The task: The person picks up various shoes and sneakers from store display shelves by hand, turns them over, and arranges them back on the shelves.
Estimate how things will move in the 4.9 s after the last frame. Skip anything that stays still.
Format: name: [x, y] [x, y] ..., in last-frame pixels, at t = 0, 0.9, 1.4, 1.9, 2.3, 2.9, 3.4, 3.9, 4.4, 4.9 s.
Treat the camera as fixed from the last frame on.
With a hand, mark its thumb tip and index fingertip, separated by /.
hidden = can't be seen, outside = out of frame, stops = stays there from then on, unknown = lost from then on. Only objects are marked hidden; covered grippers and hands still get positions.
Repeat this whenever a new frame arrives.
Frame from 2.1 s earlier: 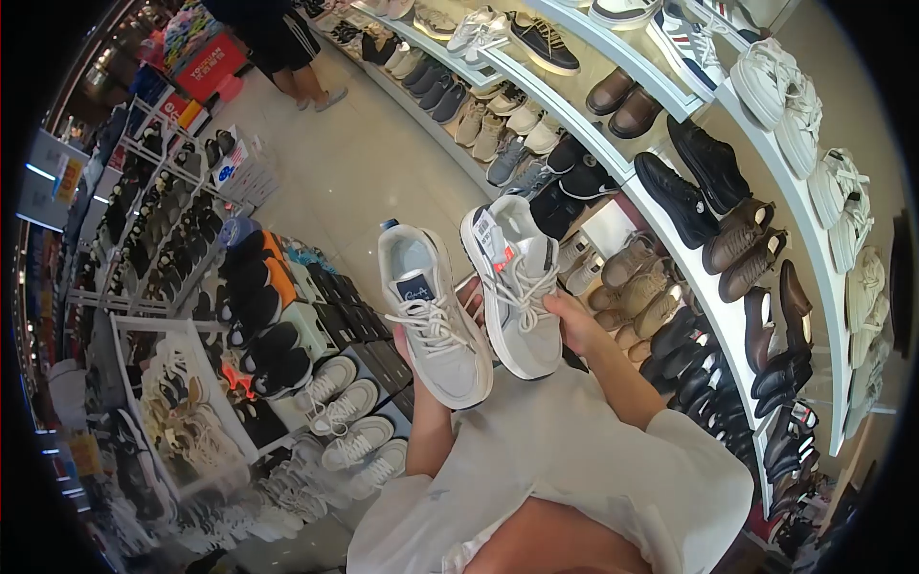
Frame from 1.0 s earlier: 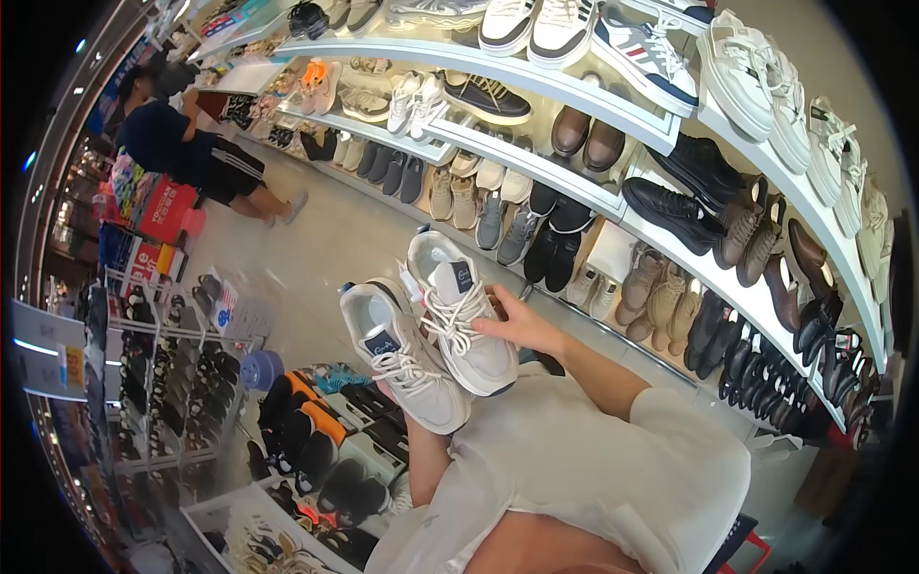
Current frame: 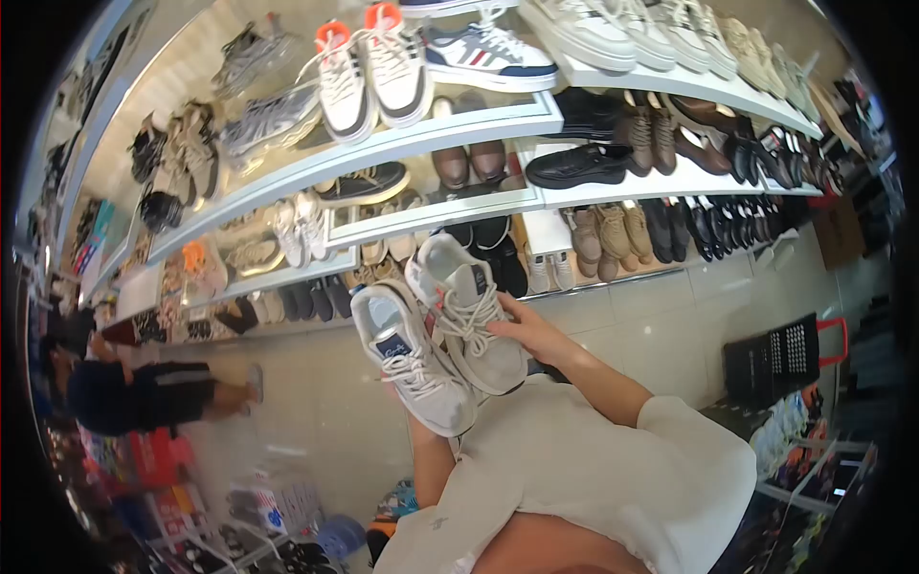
light gray sneaker with navy tongue: [409, 359] [477, 353] [524, 375] [514, 388] [529, 398] [477, 326] [465, 272] [536, 246] [553, 268] [560, 273]
light gray sneaker with navy tongue and tag: [468, 313] [551, 333] [587, 344] [580, 361] [595, 375] [536, 315] [517, 276] [580, 277] [592, 304] [596, 307]
left hand: [382, 364]/[407, 321] [474, 354]/[503, 319] [506, 382]/[544, 340] [512, 391]/[542, 364] [529, 390]/[560, 363] [449, 316]/[480, 296] [437, 249]/[465, 240] [476, 138]/[463, 118] [482, 131]/[469, 119] [480, 127]/[471, 123]
right hand: [488, 327]/[483, 294] [598, 378]/[595, 325] [633, 378]/[620, 332] [623, 412]/[648, 359] [611, 425]/[619, 394] [494, 323]/[500, 297] [463, 253]/[481, 232] [542, 237]/[564, 227] [565, 254]/[589, 251] [572, 257]/[594, 254]

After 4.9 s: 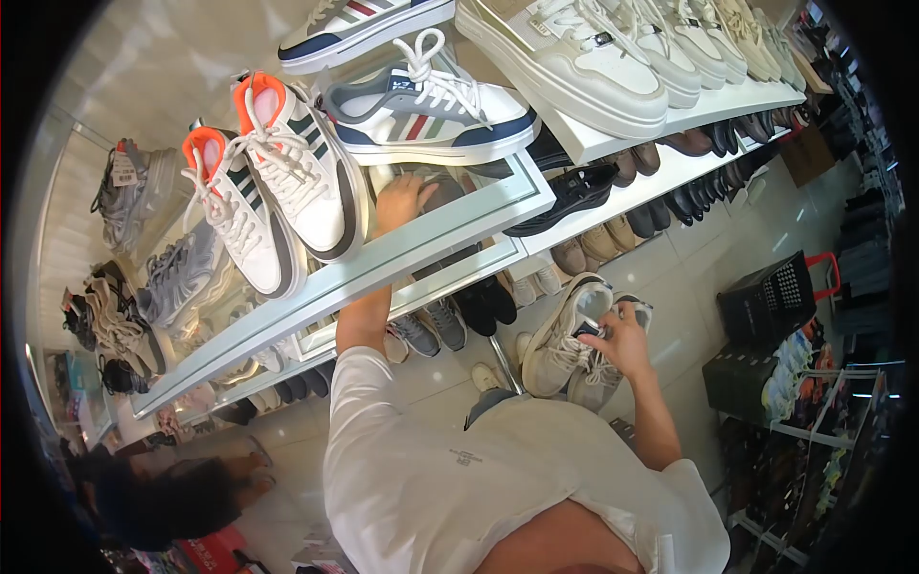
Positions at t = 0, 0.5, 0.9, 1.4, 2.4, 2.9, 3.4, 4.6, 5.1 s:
light gray sneaker with navy tongue: [564, 337] [564, 332] [511, 316] [401, 243] [394, 213] stops
light gray sneaker with navy tongue and tag: [606, 356] [608, 351] [562, 316] [447, 225] [437, 195] stops
brown leather loafer: [412, 230] [401, 246] [384, 374] [375, 439] [389, 415] [455, 366] [555, 399] [750, 313] [760, 231]
brown leather loafer with tag: [454, 220] [444, 230] [422, 352] [399, 407] [416, 385] [519, 370] [607, 402] [757, 385] [779, 300]
left hand: [433, 189]/[420, 185] [428, 235]/[411, 232] [412, 364]/[396, 370] [390, 425]/[377, 436] [405, 402]/[391, 413] [502, 410]/[481, 396] [581, 343]/[592, 341] [778, 300]/[769, 278] [780, 241]/[772, 193]
right hand: [582, 340]/[604, 326] [583, 336]/[603, 320] [525, 324]/[541, 299] [401, 221]/[414, 210] [427, 335]/[429, 329] [547, 368]/[505, 364] [646, 404]/[604, 392] [791, 390]/[770, 348] [804, 312]/[787, 265]

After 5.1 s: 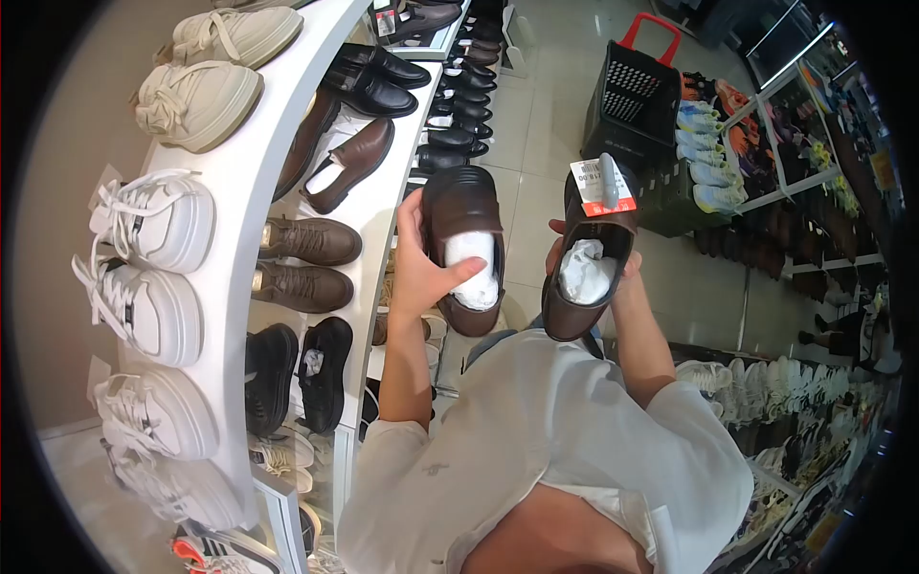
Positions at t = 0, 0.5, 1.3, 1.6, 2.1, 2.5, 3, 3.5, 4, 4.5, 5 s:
brown leather loafer: [464, 250] [479, 204] [548, 17] outside outside outside outside outside outside outside outside
brown leather loafer with tag: [590, 251] [554, 168] [581, 11] outside outside outside outside stops
left hand: [486, 261]/[429, 185] [438, 139]/[484, 148] outside outside outside unknown
right hand: [631, 264]/[556, 215] [587, 132]/[529, 141] outside outside outside outside outside outside stops

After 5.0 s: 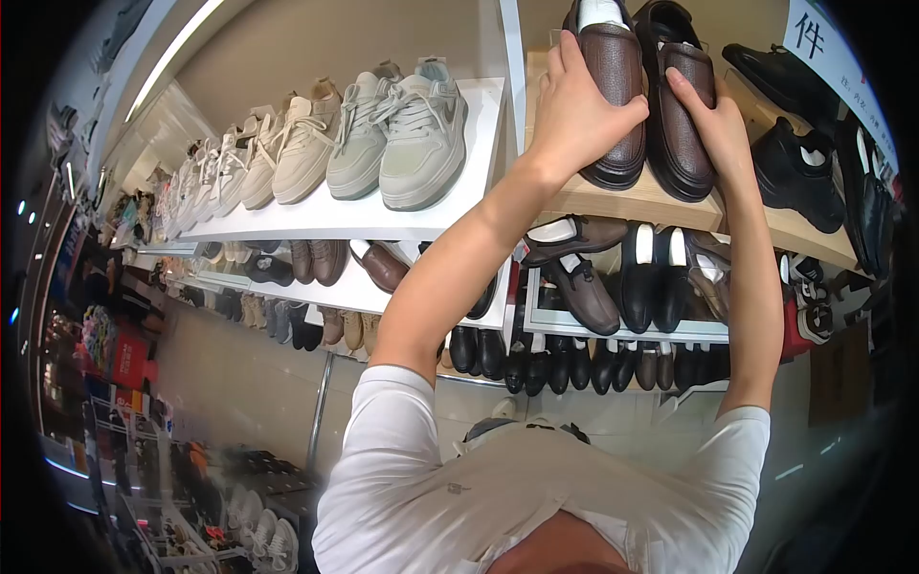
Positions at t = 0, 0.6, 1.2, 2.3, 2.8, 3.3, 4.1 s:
brown leather loafer with tag: [678, 103] [675, 101] [654, 95] stops
pale green sneaker: [422, 139] [422, 139] [422, 139] [409, 142] [399, 126] stops
beige sneaker: [304, 145] [304, 145] [304, 145] [304, 145] [304, 145] [304, 145] [286, 154]
left hand: [637, 106]/[553, 35] [520, 131]/[480, 99] [323, 142]/[329, 165] [336, 159]/[342, 151] [353, 169]/[328, 132] [379, 183]/[334, 140] [248, 198]/[225, 179]
right hand: [670, 75]/[684, 79] [683, 73]/[704, 76] [423, 203]/[454, 153] [396, 151]/[450, 130] [377, 153]/[426, 109] [389, 172]/[420, 122] [268, 191]/[283, 149]

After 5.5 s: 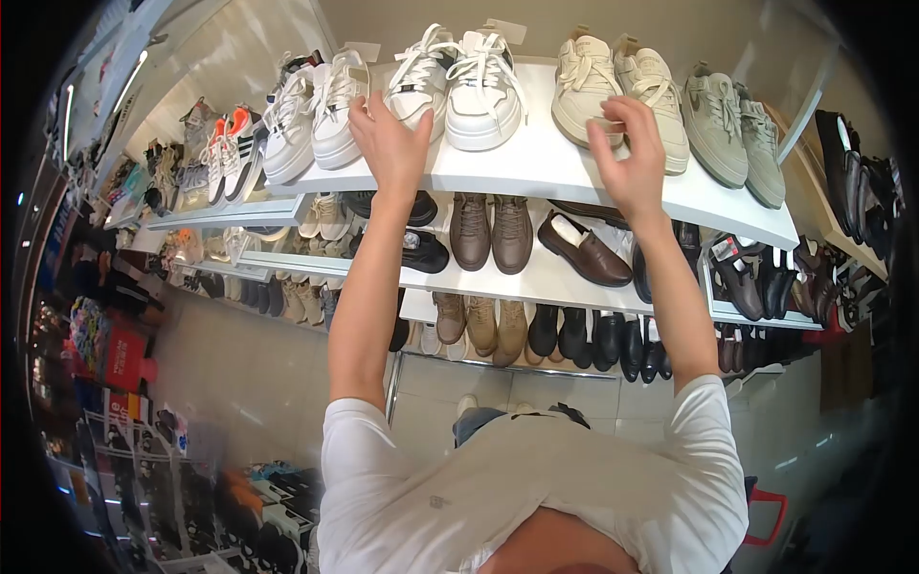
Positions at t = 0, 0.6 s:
left hand: [428, 114]/[380, 94] [453, 135]/[409, 96]
right hand: [587, 129]/[605, 107] [463, 132]/[499, 90]

